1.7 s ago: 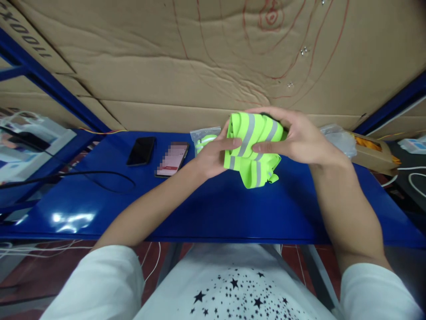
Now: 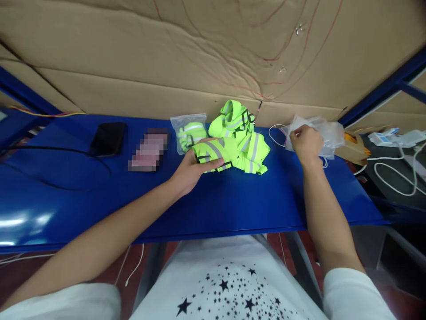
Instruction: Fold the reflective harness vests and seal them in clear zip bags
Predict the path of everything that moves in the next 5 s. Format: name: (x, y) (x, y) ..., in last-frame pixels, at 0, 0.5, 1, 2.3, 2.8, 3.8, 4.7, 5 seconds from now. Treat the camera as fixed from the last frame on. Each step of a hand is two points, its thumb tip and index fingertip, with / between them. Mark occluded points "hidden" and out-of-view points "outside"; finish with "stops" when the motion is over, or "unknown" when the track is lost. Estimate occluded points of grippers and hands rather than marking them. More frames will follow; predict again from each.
neon reflective harness vest: (216, 153) (216, 155) (212, 151) (216, 149) (230, 179) (231, 180) (226, 190) (222, 212)
clear zip bag: (306, 132) (240, 125) (244, 128) (245, 146) (243, 190) (233, 179) (227, 181) (228, 202)
left hand: (226, 162)/(220, 142) (221, 160)/(225, 139) (222, 155)/(218, 139) (225, 158)/(205, 142) (228, 179)/(225, 145) (231, 166)/(229, 149) (226, 156)/(230, 159) (239, 180)/(241, 179)
right hand: (292, 131)/(295, 130) (241, 163)/(239, 157) (244, 152)/(246, 151) (219, 177)/(213, 174) (226, 175)/(231, 177) (233, 152)/(229, 151) (243, 157)/(243, 154) (242, 182)/(244, 182)

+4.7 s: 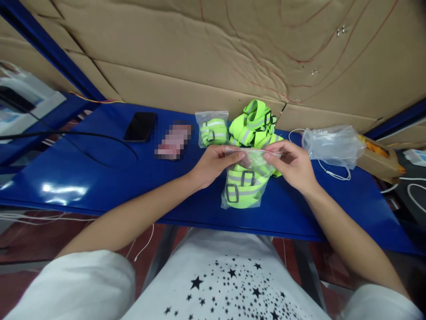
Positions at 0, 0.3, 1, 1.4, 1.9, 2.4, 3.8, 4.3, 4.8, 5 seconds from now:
neon reflective harness vest: (244, 187) (238, 207) (234, 227) (235, 221) (239, 207) (238, 206) (232, 201) stops
clear zip bag: (246, 179) (244, 198) (244, 219) (245, 213) (244, 199) (242, 198) (234, 194) stops
left hand: (249, 154)/(251, 158) (258, 179)/(259, 179) (259, 201)/(256, 182) (262, 182)/(256, 187) (251, 163)/(252, 170) (252, 169)/(250, 172) (247, 170)/(244, 168) (240, 170)/(239, 168) (241, 167)/(241, 169) (237, 167)/(239, 168)
right hand: (264, 157)/(263, 154) (260, 181)/(262, 182) (252, 190)/(255, 189) (257, 178)/(258, 184) (259, 181)/(261, 180) (256, 181)/(258, 179) (254, 179)/(261, 178) (255, 178)/(261, 176) (254, 176)/(258, 174) (255, 174)/(260, 175)

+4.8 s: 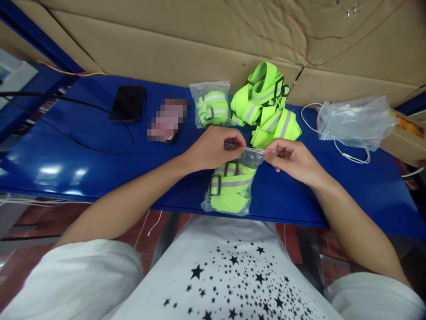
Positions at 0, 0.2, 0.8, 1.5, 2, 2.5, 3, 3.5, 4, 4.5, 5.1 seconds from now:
neon reflective harness vest: (231, 188) (231, 188) (230, 191) (248, 171) (345, 98) (311, 110) stops
clear zip bag: (233, 180) (233, 181) (231, 184) (250, 161) (362, 84) (312, 104) stops
neon reflective harness vest: (276, 127) (276, 127) (276, 127) (276, 127) (276, 127) (276, 127) (272, 134) (274, 151) (279, 144) (268, 147) (270, 158)
left hand: (244, 150)/(244, 151) (240, 149)/(242, 150) (249, 154)/(249, 155) (248, 130)/(245, 138) (238, 124)/(241, 107) (251, 168)/(256, 167) (249, 155)/(255, 147) (254, 180)/(256, 154) (248, 160)/(251, 167) (259, 184)/(267, 154) (265, 192)/(273, 153)
right hand: (260, 159)/(264, 157) (260, 157)/(266, 159) (257, 157)/(259, 158) (267, 154)/(259, 139) (375, 84)/(343, 90) unknown

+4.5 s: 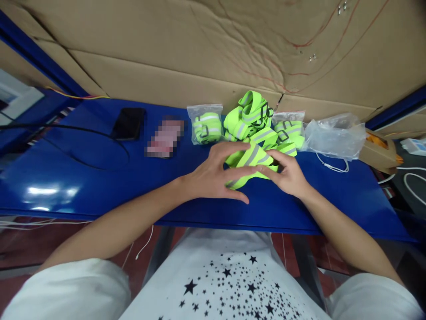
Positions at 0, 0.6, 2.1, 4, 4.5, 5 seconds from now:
neon reflective harness vest: (252, 162) (253, 171) (248, 175) hidden (248, 159) (252, 168)
left hand: (250, 194)/(254, 167) (255, 201)/(260, 166) (251, 181)/(253, 163) unknown
right hand: (255, 171)/(256, 163) (266, 174)/(258, 179) (258, 174)/(253, 175) unknown

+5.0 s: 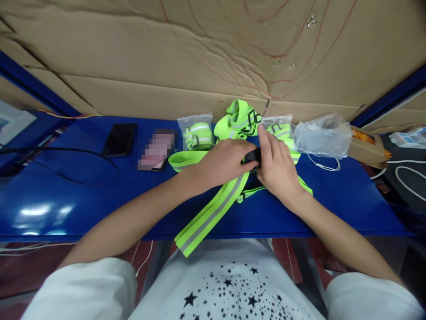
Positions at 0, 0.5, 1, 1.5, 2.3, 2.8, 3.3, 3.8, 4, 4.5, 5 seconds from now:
neon reflective harness vest: (238, 176) (238, 172) (246, 175) (253, 173) (232, 150) (216, 125) (228, 155) (239, 151) (239, 148) (234, 159) (240, 151)
left hand: (253, 162)/(251, 156) (250, 155)/(254, 146) (269, 147)/(266, 113) (271, 166)/(271, 154) (251, 139)/(248, 118) (213, 75)/(217, 74) (249, 130)/(250, 115) (263, 159)/(261, 145) (262, 157)/(259, 139) (259, 152)/(252, 140) (259, 165)/(263, 162)
right hand: (265, 158)/(257, 127) (246, 173)/(252, 121) (259, 174)/(258, 151) (272, 144)/(269, 153) (229, 119)/(221, 111) (227, 134)/(224, 128) (246, 132)/(244, 85) (243, 98)/(254, 120) (246, 97)/(257, 115) (231, 137)/(233, 122) unknown

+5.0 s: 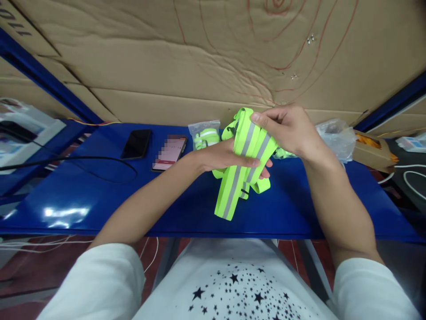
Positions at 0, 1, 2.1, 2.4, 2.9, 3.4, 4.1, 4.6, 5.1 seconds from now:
neon reflective harness vest: (248, 153) (256, 150) (258, 144) (271, 114) (281, 109) (261, 128) (258, 139) (251, 140) (252, 134)
left hand: (265, 165)/(269, 163) (268, 177)/(273, 176) (269, 169)/(270, 155) (261, 153)/(253, 124) (262, 160)/(261, 121) (266, 154)/(264, 146) (266, 169)/(267, 154) (263, 157)/(259, 144) (262, 160)/(265, 151)

